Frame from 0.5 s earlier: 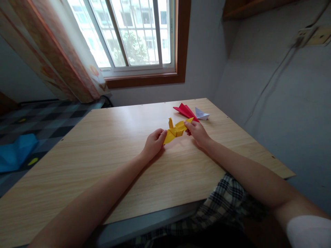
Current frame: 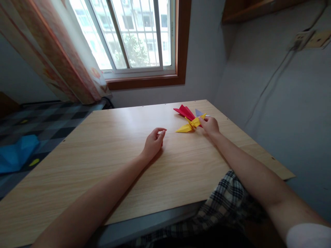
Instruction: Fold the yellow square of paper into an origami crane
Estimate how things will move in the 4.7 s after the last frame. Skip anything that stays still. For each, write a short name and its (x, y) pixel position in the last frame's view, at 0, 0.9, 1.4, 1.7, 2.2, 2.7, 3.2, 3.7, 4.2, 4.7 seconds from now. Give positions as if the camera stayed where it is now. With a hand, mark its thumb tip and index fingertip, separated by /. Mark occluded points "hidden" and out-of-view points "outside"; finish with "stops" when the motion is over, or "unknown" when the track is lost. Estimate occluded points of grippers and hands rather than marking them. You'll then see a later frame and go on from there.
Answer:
left hand: (165, 131)/(167, 131) (154, 123)/(155, 119) (150, 133)/(148, 119) (151, 144)/(148, 128) (151, 145)/(149, 130) (154, 148)/(152, 134) (156, 149)/(155, 138) stops
right hand: (198, 117)/(199, 124) (212, 107)/(212, 107) (167, 144)/(167, 123) (163, 151)/(163, 132) (167, 143)/(165, 131) (164, 153)/(161, 136) (163, 154)/(162, 139) (164, 153)/(163, 140) (164, 153)/(162, 140) (167, 149)/(164, 144)

